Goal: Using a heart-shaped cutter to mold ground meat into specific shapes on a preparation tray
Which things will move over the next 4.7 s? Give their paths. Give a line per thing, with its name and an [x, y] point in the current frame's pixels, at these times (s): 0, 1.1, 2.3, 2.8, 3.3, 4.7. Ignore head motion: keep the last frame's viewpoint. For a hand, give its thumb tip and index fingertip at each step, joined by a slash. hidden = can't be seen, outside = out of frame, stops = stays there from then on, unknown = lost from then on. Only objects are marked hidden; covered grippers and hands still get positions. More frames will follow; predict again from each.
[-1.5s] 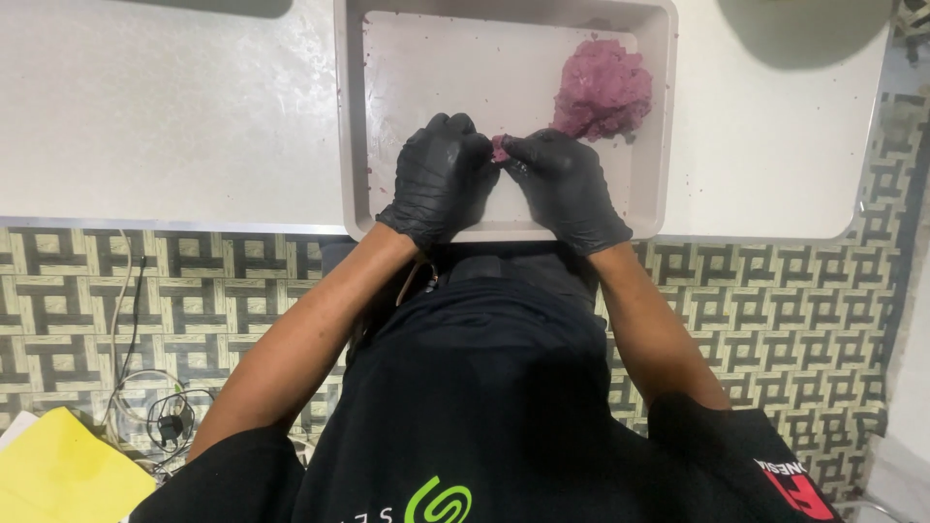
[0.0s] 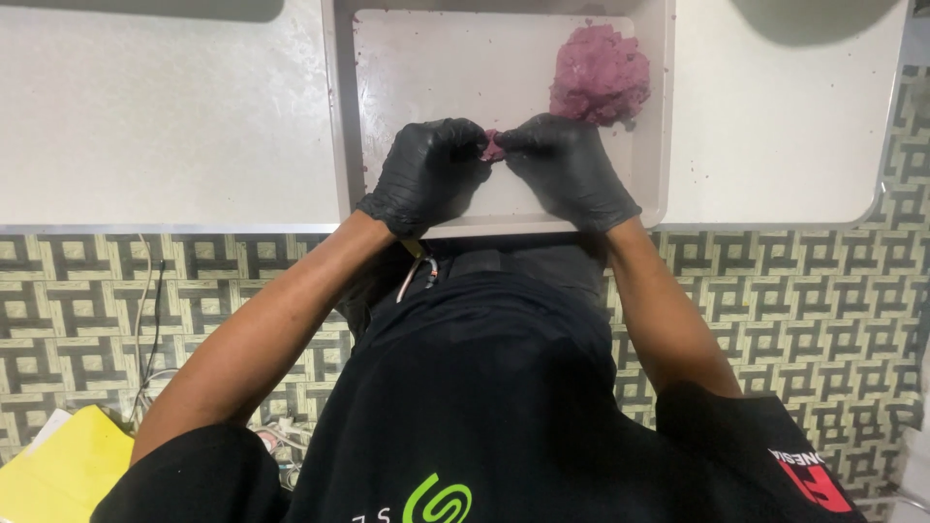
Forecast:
left hand: [488, 162]/[492, 156] [482, 160]/[489, 155] [473, 189]/[477, 162] [488, 189]/[475, 158] [469, 184]/[492, 157] [478, 189]/[483, 135]
right hand: [494, 150]/[487, 138] [497, 139]/[505, 139] [500, 170]/[490, 164] [497, 163]/[490, 140] [481, 154]/[487, 153] [504, 144]/[497, 135]

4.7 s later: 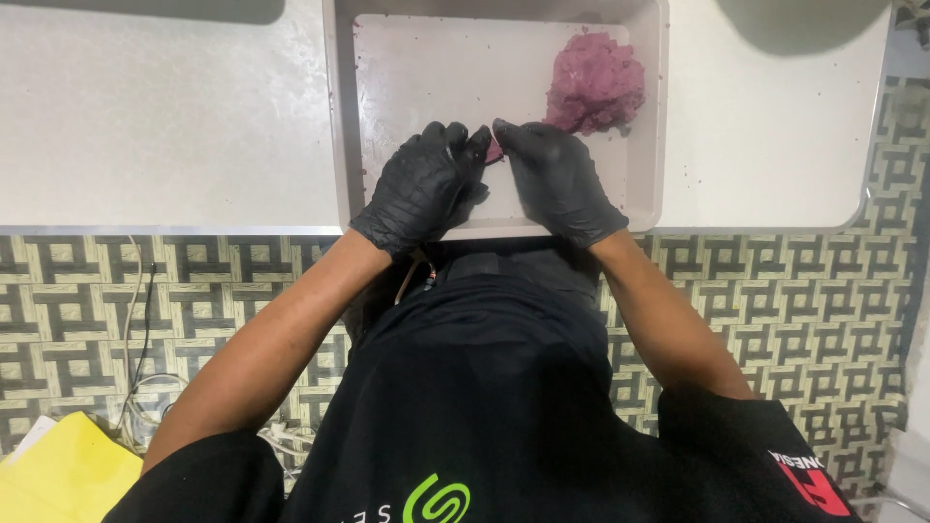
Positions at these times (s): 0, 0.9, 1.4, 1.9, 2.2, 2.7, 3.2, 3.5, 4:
left hand: [478, 193]/[482, 139] [469, 166]/[476, 165] [476, 160]/[477, 170] [473, 203]/[472, 164] [489, 212]/[477, 151] [472, 182]/[477, 140] [475, 164]/[488, 149] [480, 164]/[474, 145] [479, 167]/[478, 156]
right hand: [504, 148]/[496, 140] [505, 158]/[498, 152] [498, 162]/[499, 170] [497, 134]/[507, 152] [486, 154]/[502, 148] [497, 172]/[497, 138] [517, 143]/[519, 159] [522, 149]/[516, 155] [521, 163]/[528, 150]

